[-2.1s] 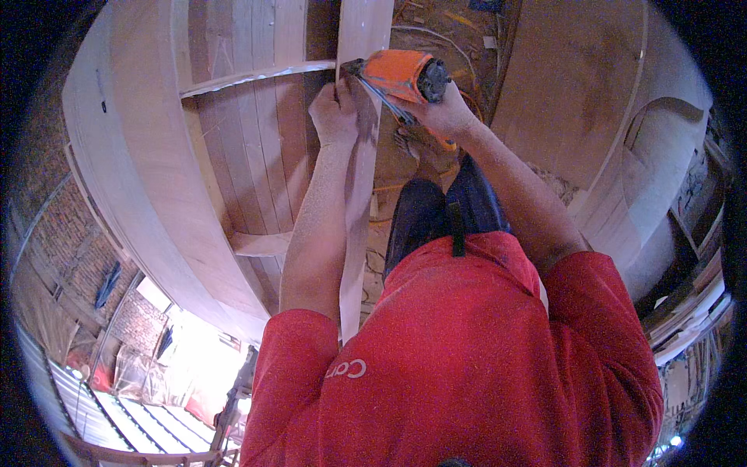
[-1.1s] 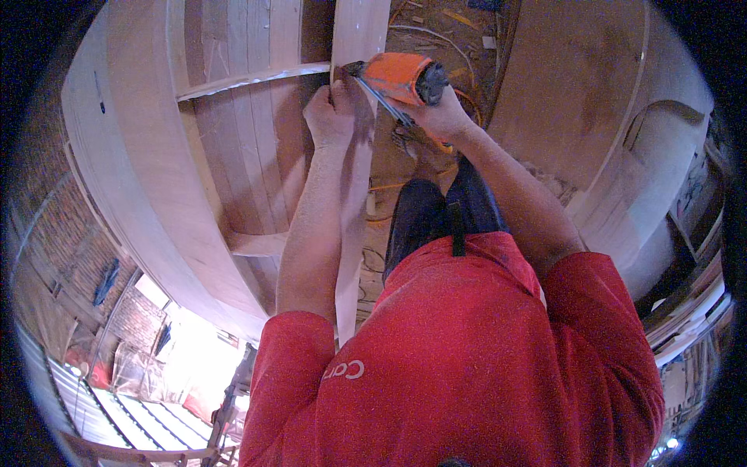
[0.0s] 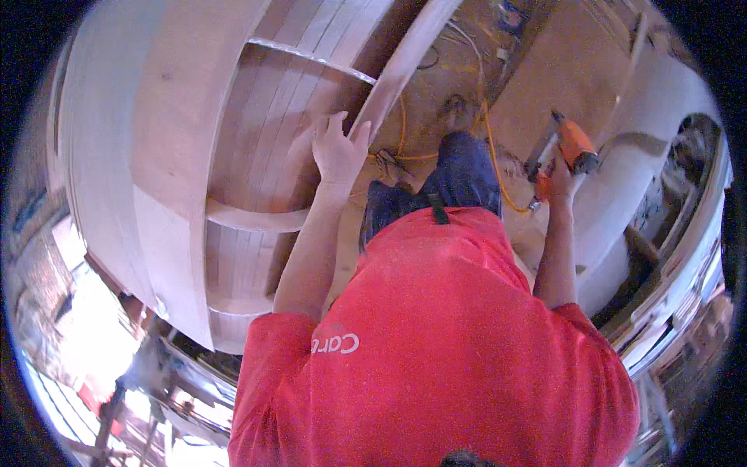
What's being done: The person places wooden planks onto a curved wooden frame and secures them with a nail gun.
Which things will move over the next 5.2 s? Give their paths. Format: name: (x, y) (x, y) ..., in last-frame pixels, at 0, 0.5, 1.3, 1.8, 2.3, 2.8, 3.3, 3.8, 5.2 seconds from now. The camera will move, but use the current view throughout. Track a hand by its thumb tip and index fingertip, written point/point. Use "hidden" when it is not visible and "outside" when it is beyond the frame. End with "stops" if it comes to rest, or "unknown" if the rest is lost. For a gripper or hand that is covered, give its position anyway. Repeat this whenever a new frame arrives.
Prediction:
orange pneumatic nail gun: (570, 146) (537, 181) (529, 172) (432, 120) (407, 112) (408, 112) (405, 107) (406, 112) (505, 211)
long pale wooden plank: (393, 77) (389, 79) (378, 80) (382, 80) (380, 76) (382, 76) (386, 73) (384, 72) (331, 192)
left hand: (364, 124)/(345, 115) (372, 110)/(359, 111) (362, 110)/(349, 105) (369, 109)/(349, 106) (360, 110)/(345, 109) (363, 112)/(349, 108) (369, 116)/(353, 110) (360, 112)/(348, 109) (306, 243)/(293, 238)
right hand: (556, 146)/(562, 147) (523, 185)/(534, 177) (517, 177)/(525, 167) (424, 136)/(429, 117) (399, 127)/(405, 118) (401, 127)/(405, 117) (396, 124)/(401, 116) (402, 121)/(402, 114) (488, 213)/(500, 204)

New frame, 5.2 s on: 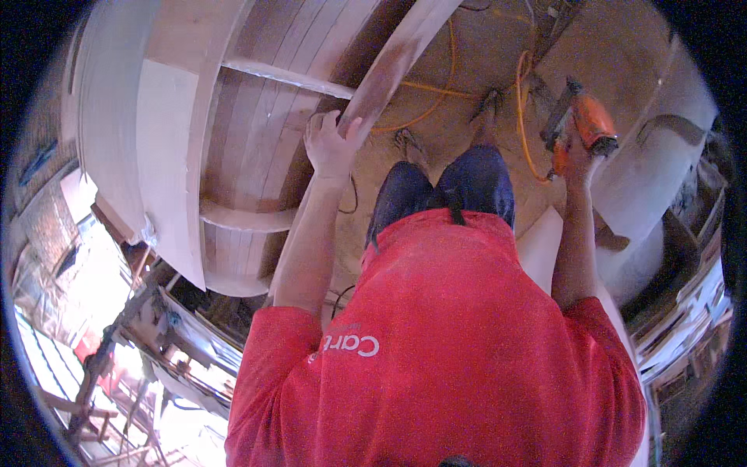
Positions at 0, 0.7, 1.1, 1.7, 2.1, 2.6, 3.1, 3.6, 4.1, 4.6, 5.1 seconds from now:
orange pneumatic nail gun: (587, 123) (543, 136) (459, 122) (394, 125) (393, 125) (397, 124) (392, 122) (394, 125) (396, 121) (508, 143) (502, 234)
long pale wooden plank: (397, 61) (391, 69) (400, 56) (384, 73) (384, 73) (388, 73) (389, 73) (386, 74) (388, 72) (371, 110) (324, 181)
left hand: (355, 120)/(337, 115) (364, 111)/(347, 121) (359, 114)/(345, 116) (355, 115)/(345, 113) (353, 114)/(341, 114) (357, 114)/(346, 109) (356, 116)/(347, 112) (357, 116)/(348, 114) (360, 117)/(349, 113) (341, 200)/(330, 196) (295, 241)/(283, 235)
right hand: (570, 122)/(580, 116) (526, 143)/(535, 132) (455, 136)/(460, 122) (395, 146)/(401, 126) (396, 145)/(402, 124) (397, 145)/(400, 124) (391, 143)/(398, 124) (393, 146)/(399, 128) (392, 140)/(400, 122) (492, 155)/(495, 143) (492, 230)/(495, 237)

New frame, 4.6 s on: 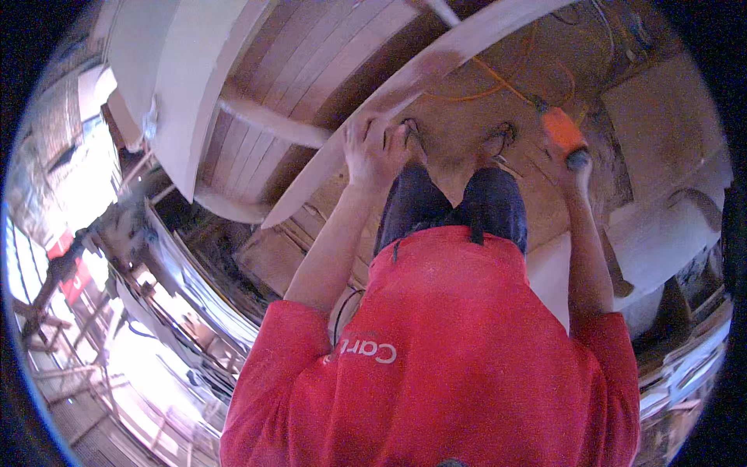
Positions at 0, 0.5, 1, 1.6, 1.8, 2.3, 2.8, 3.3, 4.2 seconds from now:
orange pneumatic nail gun: (563, 134) (552, 218) (503, 235) (394, 200) (362, 188) (354, 177) (347, 178) (351, 179) (341, 183)
long pale wooden plank: (455, 47) (368, 113) (372, 109) (366, 107) (361, 118) (356, 124) (350, 125) (351, 130) (345, 131)
left hand: (390, 134)/(379, 126) (311, 179)/(298, 168) (324, 167)/(316, 162) (321, 163)/(311, 157) stops
right hand: (545, 142)/(549, 131) (541, 212)/(542, 221) (487, 237)/(491, 237) (383, 214)/(392, 204) (355, 204)/(365, 191) (349, 194)/(358, 178) (347, 196)/(355, 181) (349, 197)/(356, 182) (339, 200)/(349, 184)

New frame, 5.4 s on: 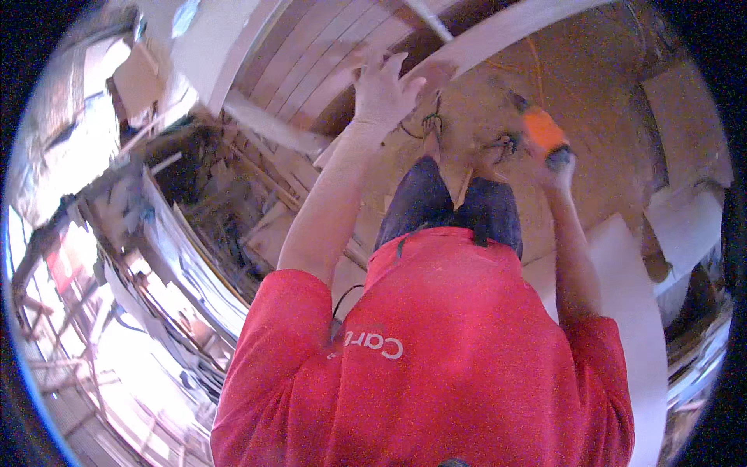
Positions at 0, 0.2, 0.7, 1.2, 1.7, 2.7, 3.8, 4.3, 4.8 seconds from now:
orange pneumatic nail gun: (544, 132) (578, 166) (523, 274) (453, 289) (425, 268) (352, 186) (356, 189) (362, 193) (376, 199)
long pale wooden plank: (490, 35) (490, 35) (407, 100) (382, 104) (390, 75) (391, 91) (391, 99) (393, 95) (391, 89)
left hand: (412, 80)/(395, 59) (333, 101)/(329, 96) (373, 132)/(362, 108) (352, 129)/(363, 101) (355, 98)/(363, 73) (366, 104)/(368, 93) (369, 119)/(368, 87) (366, 114)/(368, 100) (353, 119)/(363, 93)
right hand: (531, 143)/(537, 131) (565, 177)/(571, 173) (511, 265)/(519, 267) (442, 282)/(455, 282) (408, 262)/(425, 261) (333, 191)/(345, 182) (336, 191)/(349, 182) (341, 194)/(354, 184) (360, 204)/(374, 199)

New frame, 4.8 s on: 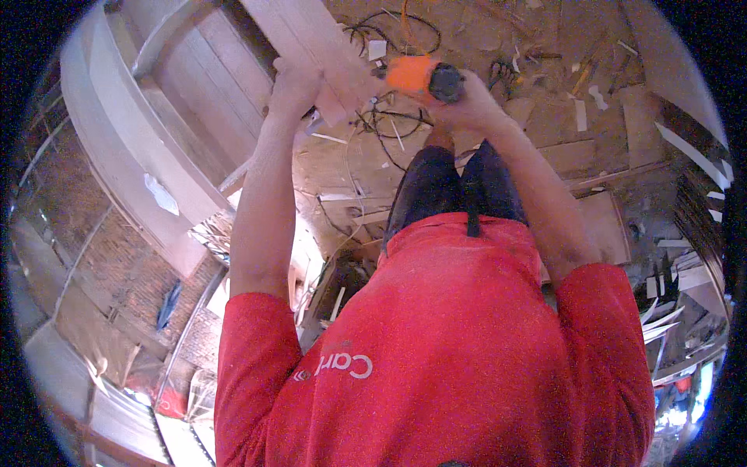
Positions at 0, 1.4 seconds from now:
orange pneumatic nail gun: (420, 78) (635, 125)
long pale wooden plank: (309, 41) (260, 6)
left hand: (318, 80)/(293, 65) (271, 56)/(267, 60)
right hand: (419, 102)/(423, 83) (628, 121)/(633, 121)

